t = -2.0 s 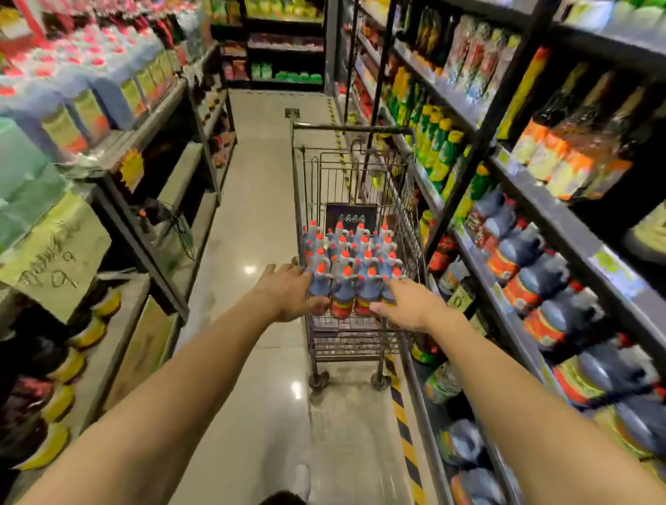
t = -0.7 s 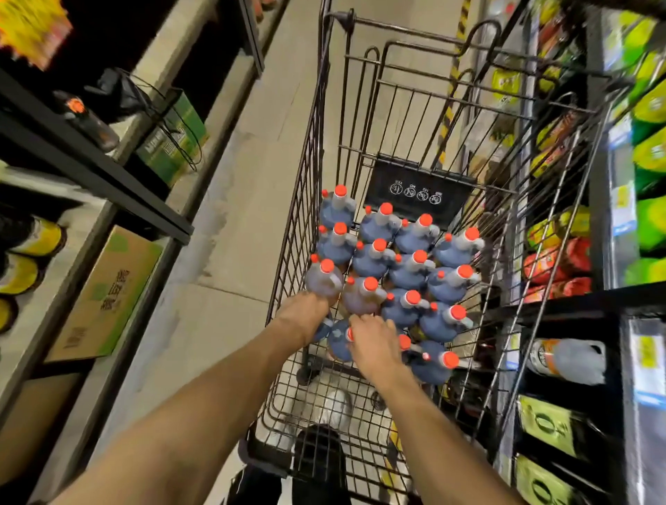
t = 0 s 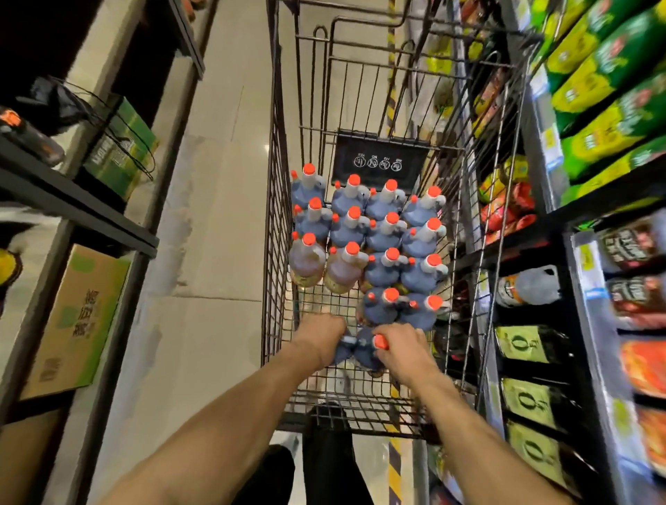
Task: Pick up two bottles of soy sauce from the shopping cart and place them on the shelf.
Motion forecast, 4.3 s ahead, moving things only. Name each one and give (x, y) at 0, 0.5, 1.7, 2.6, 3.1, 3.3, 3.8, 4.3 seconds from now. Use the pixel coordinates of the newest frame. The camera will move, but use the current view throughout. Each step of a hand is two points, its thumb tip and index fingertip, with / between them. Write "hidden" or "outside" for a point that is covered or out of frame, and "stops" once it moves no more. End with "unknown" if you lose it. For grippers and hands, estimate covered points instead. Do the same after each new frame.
dark soy sauce jug with red label: (338, 348) (338, 342) (367, 341) outside hidden hidden hidden hidden
dark soy sauce jug with red label: (368, 349) (382, 348) (425, 354) hidden hidden hidden hidden hidden
left hand: (342, 352)/(342, 336) (350, 360)/(341, 328) (396, 328)/(379, 307) unknown
right hand: (378, 349)/(374, 335) (378, 361)/(388, 340) (411, 339)/(413, 321) unknown

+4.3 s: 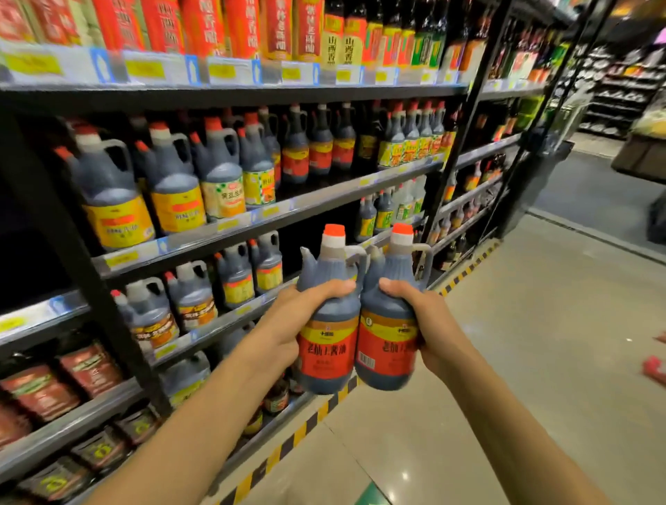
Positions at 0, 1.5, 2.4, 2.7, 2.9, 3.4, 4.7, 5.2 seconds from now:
dark soy sauce jug with red label: (328, 317) (330, 152) (313, 153) (312, 153) (310, 153) (306, 152) (313, 155) hidden
dark soy sauce jug with red label: (389, 314) (353, 148) (337, 148) (335, 148) (335, 147) (335, 146) (343, 152) hidden
left hand: (352, 288)/(348, 290) (324, 135)/(312, 145) (306, 149)/(294, 146) (305, 145)/(293, 147) (308, 146)/(280, 151) (303, 146)/(279, 147) (298, 236)/(271, 230) outside
right hand: (379, 285)/(376, 283) (333, 135)/(324, 146) (321, 146)/(314, 146) (318, 146)/(314, 143) (319, 145)/(315, 143) (319, 146)/(316, 143) (325, 216)/(320, 204) (136, 450)/(120, 410)

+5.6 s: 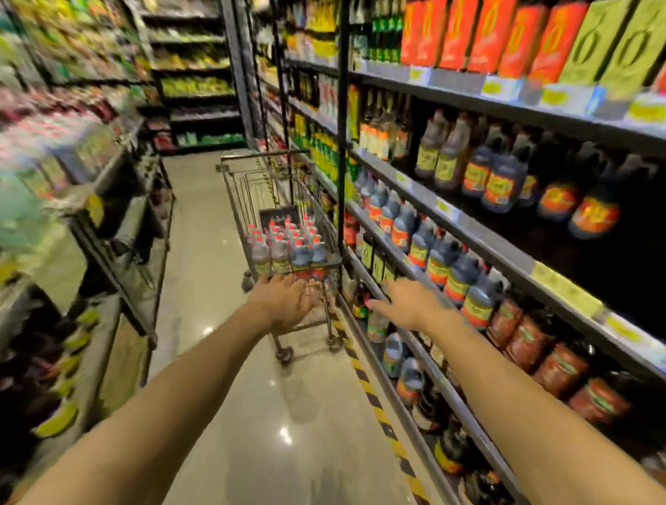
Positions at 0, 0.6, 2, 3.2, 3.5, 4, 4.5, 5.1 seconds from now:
dark soy sauce jug with red label: (301, 259) (301, 259) (300, 254) (281, 268) (280, 266) (286, 264) (283, 236) (302, 178)
dark soy sauce jug with red label: (318, 257) (318, 257) (313, 252) (301, 268) (301, 264) (303, 261) (302, 229) (322, 178)
left hand: (314, 297)/(300, 285) (294, 239)/(282, 234) (303, 252)/(295, 251) (289, 264)/(281, 268) (287, 267)/(281, 264) (292, 256)/(284, 260) (289, 223)/(289, 236) (310, 174)/(312, 174)
right hand: (367, 301)/(389, 300) (322, 238)/(335, 234) (315, 249)/(315, 246) (298, 270)/(301, 266) (295, 266)/(298, 265) (296, 256)/(300, 258) (297, 222)/(302, 227) (320, 172)/(324, 174)

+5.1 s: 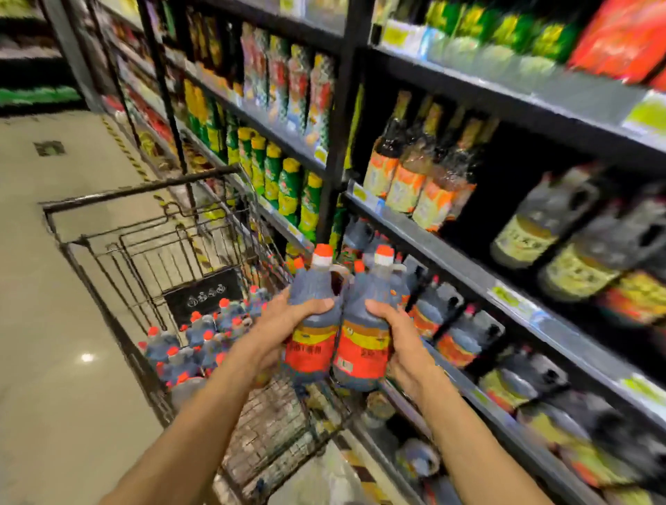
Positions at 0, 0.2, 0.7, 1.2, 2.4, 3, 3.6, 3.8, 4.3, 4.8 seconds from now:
dark soy sauce jug with red label: (312, 321) (398, 339) outside hidden hidden hidden hidden hidden hidden hidden
dark soy sauce jug with red label: (366, 325) (467, 365) outside hidden hidden hidden hidden hidden hidden hidden
left hand: (328, 306)/(325, 296) (425, 327)/(417, 308) outside unknown
right hand: (360, 310)/(356, 299) (461, 344)/(452, 324) outside unknown

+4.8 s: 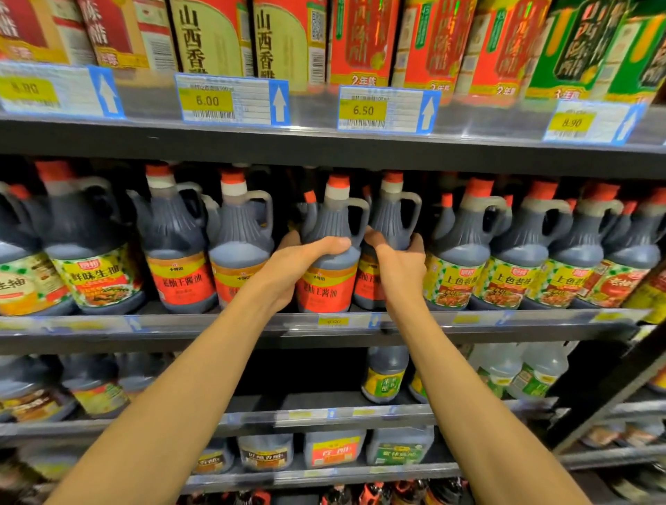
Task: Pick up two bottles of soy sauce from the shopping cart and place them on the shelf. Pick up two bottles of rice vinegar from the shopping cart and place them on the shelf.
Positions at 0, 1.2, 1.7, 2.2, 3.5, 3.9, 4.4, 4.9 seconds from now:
left hand: (350, 238)/(320, 229) (299, 340)/(283, 301) (139, 422)/(118, 354) outside unknown
right hand: (365, 225)/(393, 225) (331, 326)/(346, 304) (172, 410)/(214, 355) outside unknown

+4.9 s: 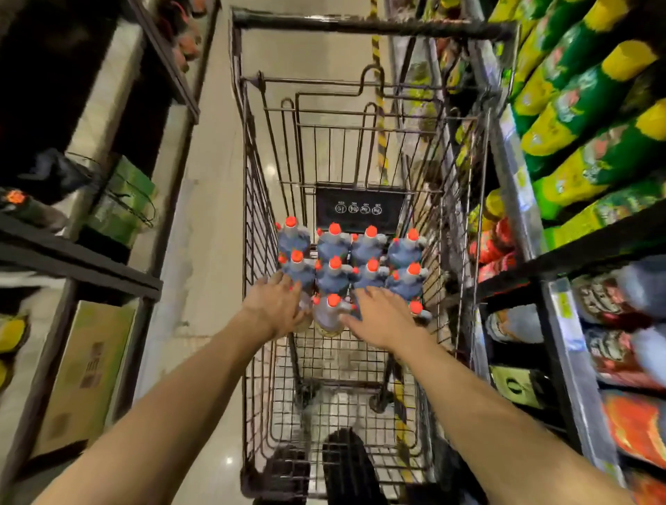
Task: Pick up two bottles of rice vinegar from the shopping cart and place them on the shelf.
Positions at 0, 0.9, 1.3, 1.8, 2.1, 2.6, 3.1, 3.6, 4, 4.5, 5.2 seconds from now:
pale rice vinegar jug with yellow label: (297, 310) (300, 321) (325, 364) (339, 369) (337, 370) (341, 356) (351, 319) (406, 331) hidden hidden hidden
pale rice vinegar jug with yellow label: (331, 313) (328, 329) (363, 360) (380, 371) (380, 370) (380, 364) (414, 330) (586, 414) hidden hidden hidden
left hand: (305, 304)/(295, 280) (302, 313)/(302, 304) (323, 360)/(324, 348) (355, 382)/(344, 359) (347, 400)/(335, 357) (357, 369)/(346, 349) (371, 323)/(363, 291) (478, 397)/(489, 258) unknown
right hand: (342, 314)/(361, 297) (339, 329)/(336, 316) (372, 361)/(366, 347) (374, 386)/(383, 360) (364, 392)/(378, 359) (367, 370)/(377, 353) (400, 322)/(406, 297) (598, 425)/(634, 316) unknown

